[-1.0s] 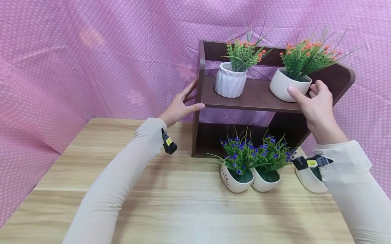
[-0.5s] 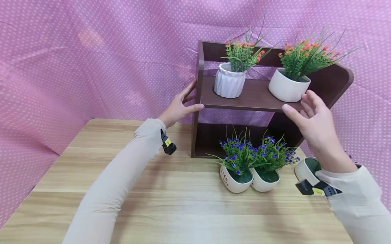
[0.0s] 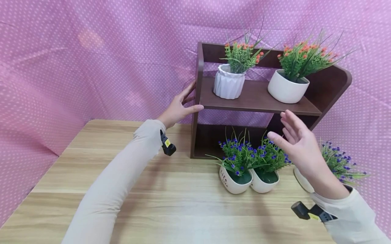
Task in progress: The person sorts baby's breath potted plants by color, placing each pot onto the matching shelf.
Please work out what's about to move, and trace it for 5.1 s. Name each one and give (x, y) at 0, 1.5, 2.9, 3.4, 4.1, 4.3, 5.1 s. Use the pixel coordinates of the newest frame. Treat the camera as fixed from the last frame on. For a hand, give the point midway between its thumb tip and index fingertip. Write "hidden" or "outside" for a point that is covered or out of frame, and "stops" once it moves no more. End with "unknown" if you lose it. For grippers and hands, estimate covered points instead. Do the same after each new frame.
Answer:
purple flowers in white lettered pot: (236, 172) (236, 172) (236, 172) (232, 169) (232, 170) (232, 170) (231, 159)
right hand: (276, 122) (253, 178) (241, 177) (235, 174) (235, 174) (235, 174) (233, 166)

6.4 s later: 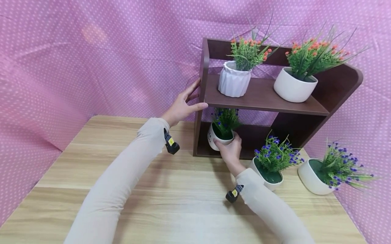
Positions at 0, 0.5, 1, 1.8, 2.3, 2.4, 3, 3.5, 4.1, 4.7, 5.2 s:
right hand: (220, 136) (214, 133) (212, 135) (213, 137) (216, 142) (217, 143) (218, 149) (225, 142) (257, 127) (302, 132) (304, 152)

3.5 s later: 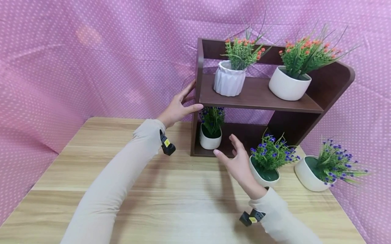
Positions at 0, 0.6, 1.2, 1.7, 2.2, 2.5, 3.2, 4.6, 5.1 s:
purple flowers in white lettered pot: (266, 167) (266, 167) (266, 167) (266, 167) (266, 167) (266, 167) (266, 167) (266, 164) (262, 148)
right hand: (221, 142) (252, 125) (297, 129) (299, 149) (292, 164) (285, 170) (267, 176) (267, 172) (263, 155)

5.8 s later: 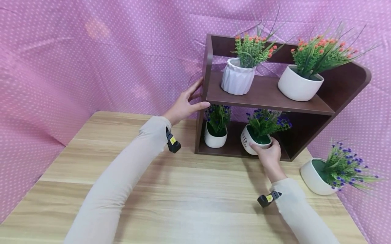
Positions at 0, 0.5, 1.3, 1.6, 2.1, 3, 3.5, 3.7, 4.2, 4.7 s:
purple flowers in white lettered pot: (258, 134) (252, 128) (248, 129) stops
right hand: (258, 140) (250, 133) (245, 134) (245, 134) (247, 134) (262, 133) (273, 135) (279, 135) (305, 132) (333, 136)

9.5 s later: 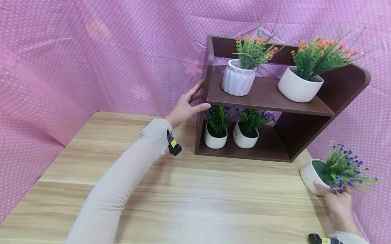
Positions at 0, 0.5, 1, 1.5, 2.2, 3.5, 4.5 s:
purple flowers in white oval pot: (327, 174) (327, 176) (321, 171) (305, 160) (288, 144) (279, 133) (277, 133)
right hand: (321, 180) (327, 183) (314, 178) (298, 167) (285, 151) (276, 138) (275, 138)

